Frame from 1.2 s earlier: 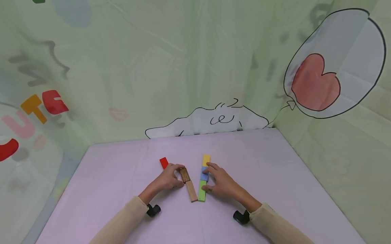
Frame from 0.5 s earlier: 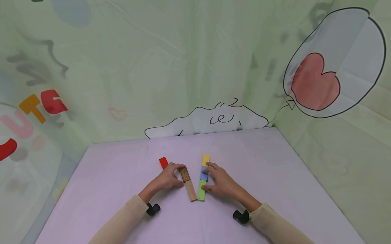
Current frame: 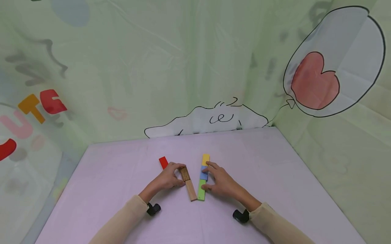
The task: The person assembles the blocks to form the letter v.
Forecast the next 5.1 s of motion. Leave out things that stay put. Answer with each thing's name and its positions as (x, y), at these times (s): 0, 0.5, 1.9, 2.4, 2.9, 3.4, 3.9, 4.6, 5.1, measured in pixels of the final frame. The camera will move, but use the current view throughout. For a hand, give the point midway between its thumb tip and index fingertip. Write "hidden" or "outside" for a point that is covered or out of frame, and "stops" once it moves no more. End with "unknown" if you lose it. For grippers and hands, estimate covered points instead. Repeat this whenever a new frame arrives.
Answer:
left hand: (195, 175) (195, 175) (189, 169) (175, 162) (173, 163) (173, 163) (173, 163) (173, 163) (177, 163)

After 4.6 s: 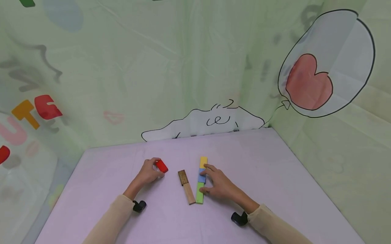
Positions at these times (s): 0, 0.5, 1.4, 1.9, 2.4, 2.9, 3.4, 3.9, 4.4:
red block: (161, 166) (166, 165) (175, 165) (176, 166) (176, 165) (177, 165) (178, 165) (179, 165) hidden
left hand: (171, 167) (175, 166) (184, 167) stops

